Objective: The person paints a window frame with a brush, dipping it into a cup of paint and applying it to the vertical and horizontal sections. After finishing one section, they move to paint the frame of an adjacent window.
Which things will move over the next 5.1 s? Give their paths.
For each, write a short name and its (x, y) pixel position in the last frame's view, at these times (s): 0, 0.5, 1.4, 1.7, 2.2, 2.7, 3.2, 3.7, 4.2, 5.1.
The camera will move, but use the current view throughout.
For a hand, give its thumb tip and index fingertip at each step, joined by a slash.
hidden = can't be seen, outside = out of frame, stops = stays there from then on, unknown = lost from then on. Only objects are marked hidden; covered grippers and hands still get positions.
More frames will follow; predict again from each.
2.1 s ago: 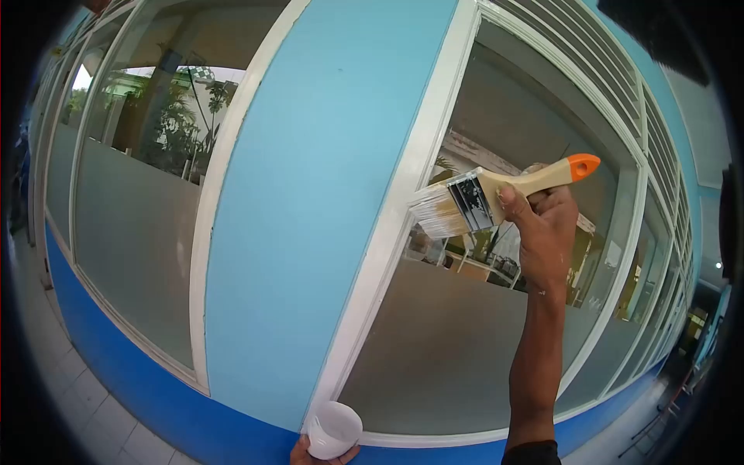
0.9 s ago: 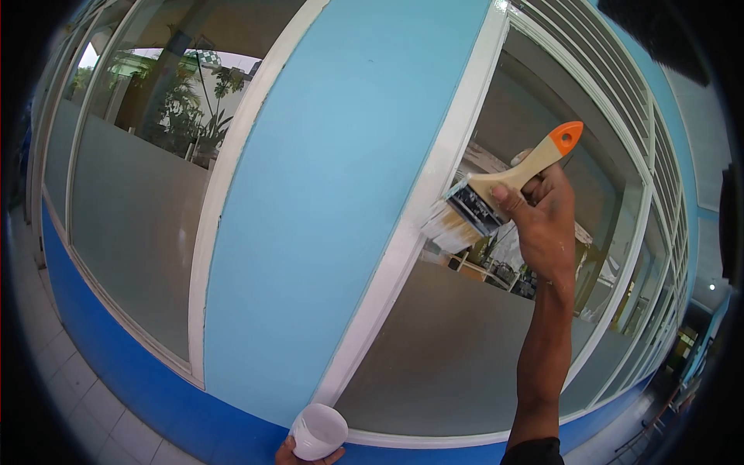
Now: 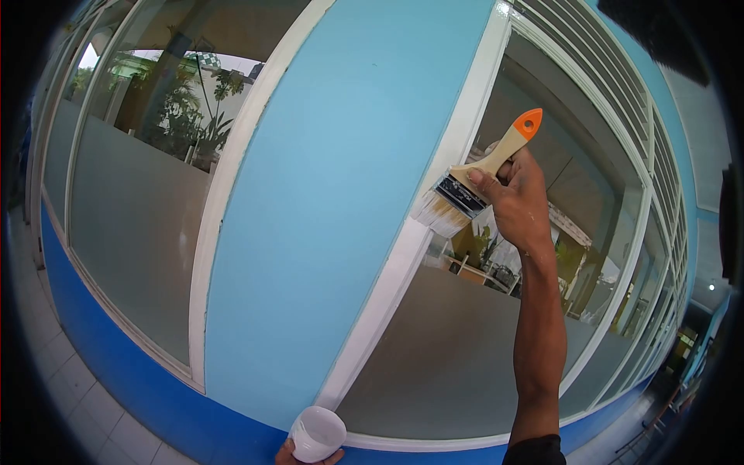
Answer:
wooden paintbrush with orange tip: (474, 177) (486, 145) (537, 80) (530, 142) (489, 159) (466, 196) (446, 243) (422, 291) (403, 323) (411, 380)
white plastic paint cup: (317, 434) (316, 433) (316, 432) (314, 433) (309, 435) (306, 438) (306, 443) (304, 445) (302, 447) (294, 448)
left hand: (287, 435)/(315, 425) (285, 436)/(313, 424) (286, 435)/(313, 424) (283, 439)/(311, 425) (277, 439)/(306, 427) (273, 440)/(303, 430) (273, 444)/(304, 433) unknown
right hand: (473, 170)/(484, 149) (487, 138)/(496, 124) (535, 76)/(555, 76) (521, 140)/(545, 140) (487, 158)/(489, 132) (466, 201)/(465, 176) (444, 241)/(441, 227) (419, 290)/(417, 278) (401, 323)/(397, 312) (393, 386)/(400, 373)

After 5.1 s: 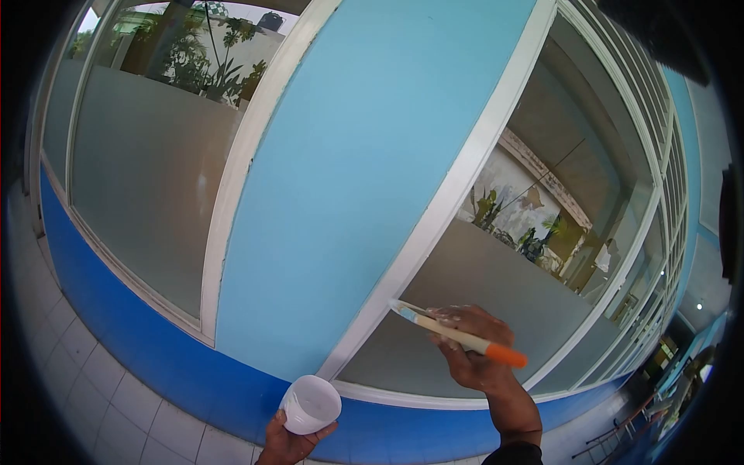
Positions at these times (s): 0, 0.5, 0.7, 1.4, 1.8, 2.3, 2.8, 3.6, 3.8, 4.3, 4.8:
wooden paintbrush with orange tip: (451, 332) (433, 294) (433, 290) (443, 270) (461, 249) (480, 228) (472, 332) (378, 417) (381, 418) (376, 421) (395, 421)
white plastic paint cup: (310, 405) (311, 410) (312, 412) (307, 412) (306, 411) (306, 409) (303, 413) (304, 436) (301, 435) (304, 440) (308, 442)
right hand: (432, 338)/(442, 324) (426, 296)/(437, 282) (422, 290)/(432, 278) (434, 275)/(446, 262) (446, 253)/(461, 239) (468, 229)/(485, 217) (478, 332)/(502, 318) (375, 416)/(394, 407) (379, 419)/(398, 409) (369, 420)/(386, 410) (394, 417)/(410, 409)

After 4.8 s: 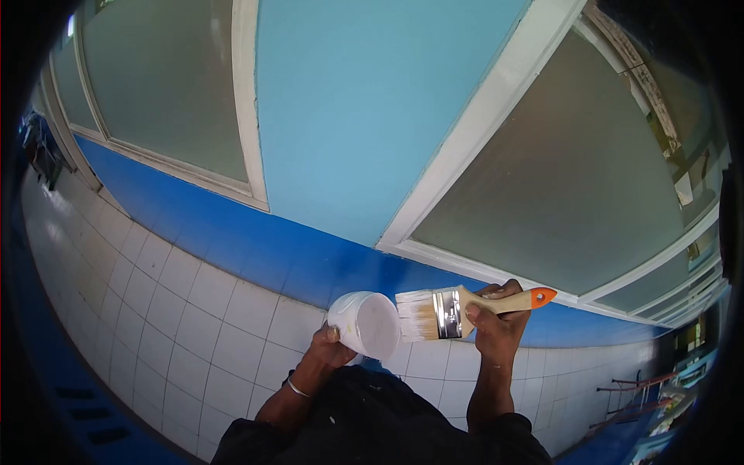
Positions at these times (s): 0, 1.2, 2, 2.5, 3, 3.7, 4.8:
wooden paintbrush with orange tip: (472, 310) (415, 352) (467, 326) (432, 337) (407, 330) (429, 323) (549, 289)
white plastic paint cup: (364, 324) (340, 305) (357, 316) (366, 322) (369, 323) (361, 317) (424, 286)
left hand: (332, 334)/(368, 305) (302, 306)/(346, 290) (322, 326)/(359, 293) (342, 335)/(369, 286) (345, 339)/(371, 285) (341, 334)/(365, 283) (396, 302)/(422, 266)
right hand: (472, 306)/(493, 296) (418, 376)/(421, 374) (459, 341)/(491, 318) (416, 347)/(431, 322) (398, 338)/(410, 323) (430, 321)/(440, 308) (557, 304)/(577, 288)

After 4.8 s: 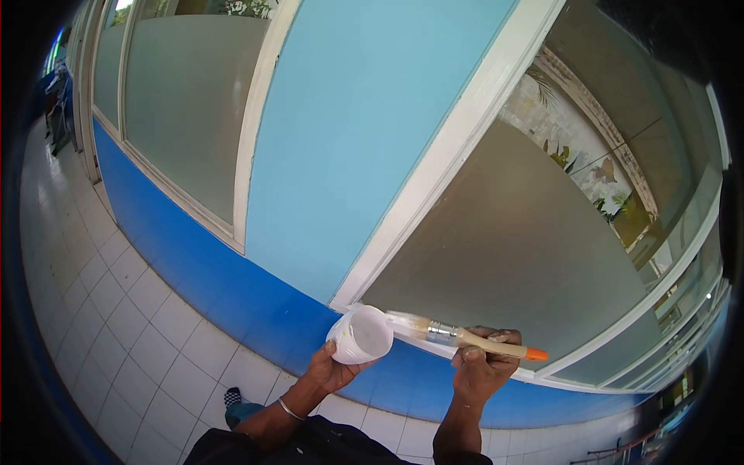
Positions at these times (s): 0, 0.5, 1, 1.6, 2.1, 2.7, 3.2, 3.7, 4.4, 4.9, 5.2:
wooden paintbrush with orange tip: (463, 337) (420, 269) (419, 246) (403, 257) (404, 266) (435, 230) (426, 242) (398, 258) (421, 232) (440, 215) (450, 203)
white plastic paint cup: (360, 335) (333, 334) (322, 336) (316, 334) (308, 333) (306, 334) (304, 332) (302, 331) stops
left hand: (332, 341)/(363, 321) (305, 337)/(337, 323) (293, 339)/(326, 325) (286, 337)/(319, 322) (281, 337)/(313, 322) (277, 338)/(311, 322) (275, 337)/(309, 320) (273, 336)/(307, 320) (273, 332)/(306, 316) stops
right hand: (469, 350)/(493, 339) (412, 272)/(432, 263) (412, 250)/(428, 240) (396, 262)/(408, 254) (397, 271)/(409, 261) (422, 232)/(440, 223) (419, 246)/(442, 234) (394, 264)/(403, 254) (413, 236)/(429, 227) (430, 217)/(448, 208) (438, 205)/(458, 196)

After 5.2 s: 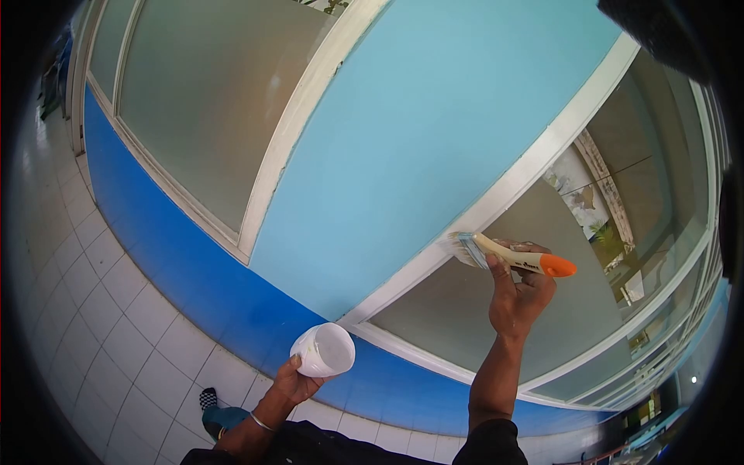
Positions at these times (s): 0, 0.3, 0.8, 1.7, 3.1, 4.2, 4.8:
wooden paintbrush with orange tip: (503, 255) (513, 245) (537, 231) (530, 253) (435, 308) (369, 338) (394, 337)
white plastic paint cup: (323, 350) (323, 350) (322, 348) (322, 352) (321, 354) (284, 380) (286, 381)
left hand: (296, 356)/(325, 336) (296, 355)/(324, 335) (296, 354)/(324, 334) (294, 357)/(324, 336) (293, 359)/(322, 338) (255, 388)/(283, 366) (257, 388)/(284, 367)
right hand: (491, 255)/(512, 249) (503, 246)/(525, 237) (525, 231)/(548, 223) (510, 256)/(520, 262) (422, 318)/(424, 320) (366, 341)/(370, 336) (389, 337)/(397, 333)

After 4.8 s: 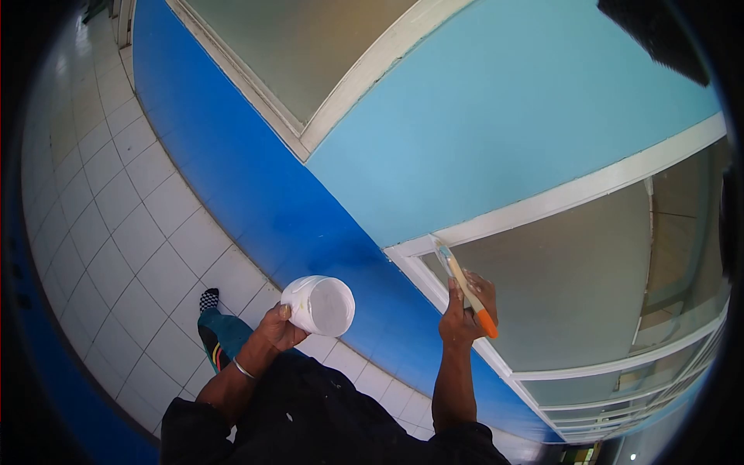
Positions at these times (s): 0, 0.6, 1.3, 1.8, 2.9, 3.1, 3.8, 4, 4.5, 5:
wooden paintbrush with orange tip: (463, 286) (464, 330) (440, 298) (427, 278) (442, 278) (427, 309) (340, 328) (339, 329) (320, 323) (309, 314)
white plastic paint cup: (319, 306) (297, 290) (300, 288) (299, 277) (300, 276) (299, 277) (296, 290) (297, 294) (297, 300) (297, 301)
left hand: (284, 308)/(318, 288) (267, 274)/(303, 275) (283, 276)/(306, 286) (277, 270)/(298, 282) (277, 272)/(297, 279) (276, 273)/(297, 279) (284, 278)/(305, 285) (292, 295)/(308, 289) (286, 293)/(309, 289) (283, 296)/(309, 288)
right hand: (455, 283)/(470, 283) (456, 327)/(472, 329) (430, 299)/(463, 290) (418, 277)/(441, 273) (436, 273)/(448, 282) (428, 298)/(427, 314) (337, 327)/(351, 333) (338, 329)/(351, 334) (312, 324)/(322, 321) (304, 317)/(311, 312)

